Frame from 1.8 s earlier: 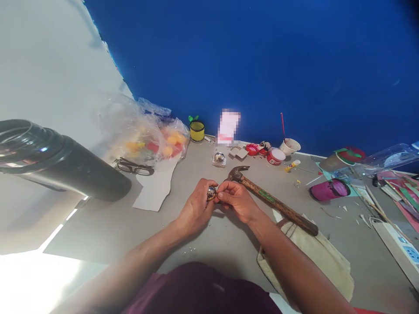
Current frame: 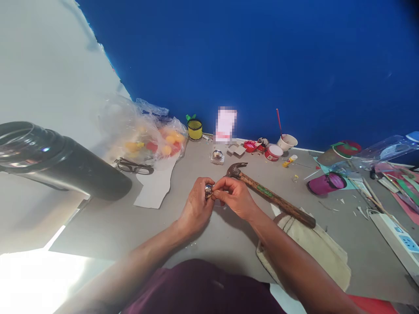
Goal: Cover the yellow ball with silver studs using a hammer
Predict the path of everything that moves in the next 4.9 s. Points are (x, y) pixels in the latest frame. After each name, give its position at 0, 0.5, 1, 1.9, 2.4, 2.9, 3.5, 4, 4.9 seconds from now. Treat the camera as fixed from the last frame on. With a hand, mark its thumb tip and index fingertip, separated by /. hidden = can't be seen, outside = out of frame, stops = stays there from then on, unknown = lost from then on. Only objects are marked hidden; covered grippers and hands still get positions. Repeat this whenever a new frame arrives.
yellow ball with silver studs: (208, 189) (209, 190) (204, 186) (200, 183) (204, 178) (204, 180) (201, 181) (201, 181) (205, 184)
claw hammer with wooden handle: (268, 194) (268, 194) (267, 193) (248, 184) (264, 183) (266, 191) (269, 197) stops
left hand: (209, 195)/(213, 188) (213, 194)/(214, 189) (212, 192)/(212, 183) (210, 188)/(209, 177) (210, 185)/(208, 169) (207, 182)/(211, 172) (206, 183)/(208, 175) (206, 184)/(208, 176) (212, 188)/(212, 177)
right hand: (213, 195)/(214, 193) (211, 193)/(215, 189) (243, 182)/(245, 178) (232, 179)/(230, 179) (242, 174)/(242, 166) (245, 176)/(248, 176) (214, 196)/(217, 198) (218, 192)/(216, 196) (224, 182)/(223, 184)

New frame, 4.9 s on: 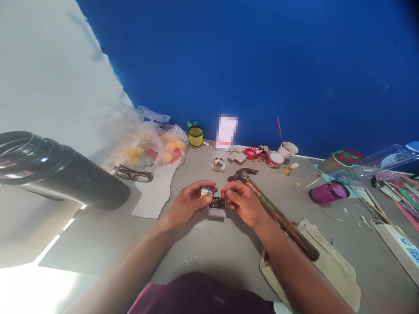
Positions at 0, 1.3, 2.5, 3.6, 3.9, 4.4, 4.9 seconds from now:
yellow ball with silver studs: (206, 193) (212, 197) (209, 194) (211, 200) (212, 202) (212, 194) (205, 189)
claw hammer with wooden handle: (272, 209) (272, 209) (272, 209) (272, 209) (272, 209) (273, 207) (267, 197)
left hand: (214, 198)/(214, 186) (218, 205)/(218, 192) (217, 203)/(214, 191) (218, 203)/(215, 196) (217, 203)/(216, 196) (220, 201)/(216, 187) (212, 193)/(208, 184)
right hand: (226, 192)/(225, 193) (219, 197)/(219, 198) (224, 194)/(223, 195) (218, 198)/(222, 202) (218, 196)/(222, 201) (240, 185)/(244, 184) (252, 185)/(253, 184)

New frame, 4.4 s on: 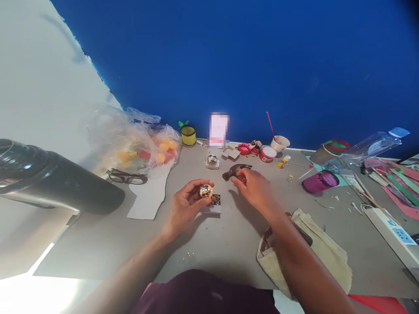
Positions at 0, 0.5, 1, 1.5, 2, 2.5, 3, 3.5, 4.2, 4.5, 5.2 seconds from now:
yellow ball with silver studs: (206, 191) (199, 187) (198, 187) (197, 189) (197, 186) (200, 188) (200, 188) (200, 188) (199, 188) (199, 188) (205, 193)
claw hammer with wooden handle: (266, 200) (260, 191) (251, 184) (249, 187) (262, 196) stops
left hand: (213, 197)/(209, 185) (206, 191)/(202, 182) (206, 192)/(203, 183) (206, 193)/(201, 183) (203, 190)/(201, 179) (205, 191)/(203, 183) (205, 190)/(202, 183) (204, 189)/(202, 183) (204, 188)/(201, 182) (205, 190)/(201, 183) (210, 199)/(208, 187)
right hand: (234, 181)/(238, 180) (246, 180)/(247, 180) (241, 181)/(235, 180) (241, 183)/(233, 179) (240, 185)/(237, 178) (206, 205)/(210, 203) (208, 200)/(210, 202) (210, 201)/(210, 202) (212, 198)/(212, 200) (213, 192)/(210, 191) (214, 191)/(220, 190)

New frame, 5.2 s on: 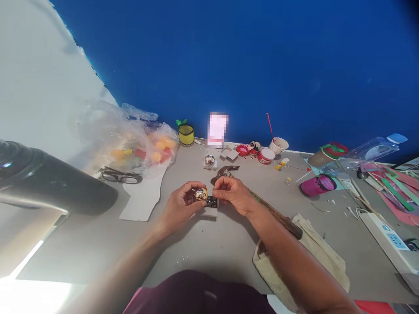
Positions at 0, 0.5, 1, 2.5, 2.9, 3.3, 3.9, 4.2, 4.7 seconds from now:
yellow ball with silver studs: (201, 194) (202, 195) (203, 196) (204, 200) (203, 200) (205, 196) (198, 194) (193, 190) (194, 193)
claw hammer with wooden handle: (258, 200) (258, 200) (258, 200) (258, 200) (258, 200) (258, 200) (259, 200) (258, 176) (245, 186)
left hand: (206, 201)/(204, 189) (206, 203)/(207, 189) (206, 204)/(210, 189) (208, 204)/(212, 192) (206, 203)/(210, 192) (210, 202)/(211, 186) (197, 189)/(199, 183) (193, 185)/(194, 179) (193, 184)/(197, 179)
right hand: (211, 194)/(216, 192) (212, 195)/(212, 194) (210, 197)/(212, 195) (208, 198)/(211, 198) (206, 197)/(210, 197) (216, 184)/(219, 188) (235, 187)/(239, 185) (239, 177)/(240, 173) (229, 182)/(227, 181)

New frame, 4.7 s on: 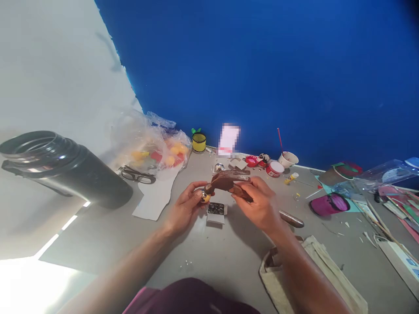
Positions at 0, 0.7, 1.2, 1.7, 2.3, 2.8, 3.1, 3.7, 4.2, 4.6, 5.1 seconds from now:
yellow ball with silver studs: (205, 197) (209, 194) (205, 194) (207, 192) (207, 192) (206, 191) (207, 192) (207, 210) (207, 214) (207, 216) (203, 208)
claw hammer with wooden handle: (255, 195) (268, 204) (266, 209) stops
left hand: (205, 188)/(208, 184) (208, 192)/(214, 186) (200, 186)/(212, 187) (203, 189)/(210, 184) (204, 189)/(210, 187) (203, 188)/(208, 187) (204, 188)/(208, 187) (214, 204)/(218, 205) (218, 209)/(214, 215) (217, 209)/(212, 214) (215, 207)/(212, 211)
right hand: (239, 190)/(237, 188) (242, 193)/(244, 185) (243, 195)/(244, 192) (217, 211)/(218, 209) (216, 209)/(216, 213) (218, 202)/(215, 204) (215, 204)/(213, 208) (223, 199)/(218, 202) (216, 208)/(211, 211) (216, 209)/(208, 211) (213, 206)/(207, 205)

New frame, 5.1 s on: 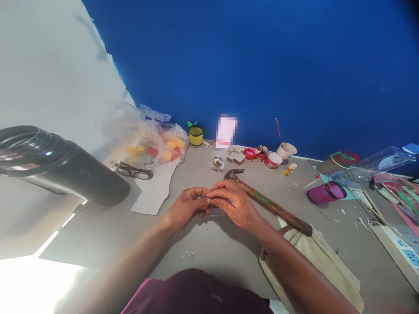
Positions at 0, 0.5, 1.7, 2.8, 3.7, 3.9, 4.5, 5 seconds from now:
yellow ball with silver studs: (202, 201) (205, 194) (207, 193) (208, 197) (207, 197) (209, 196) (203, 188) (201, 188)
claw hammer with wooden handle: (266, 201) (266, 201) (266, 201) (266, 201) (266, 201) (266, 201) (261, 191) (251, 186)
left hand: (214, 200)/(211, 204) (208, 199)/(214, 187) (213, 199)/(213, 184) (212, 204)/(214, 189) (212, 203)/(214, 193) (216, 203)/(216, 190) (211, 194)/(210, 184) (209, 196)/(209, 185)
right hand: (211, 199)/(206, 198) (220, 192)/(220, 191) (217, 196)/(219, 196) (214, 200)/(215, 200) (211, 198)/(212, 200) (224, 187)/(225, 188) (240, 182)/(240, 179) (234, 185)/(232, 187)

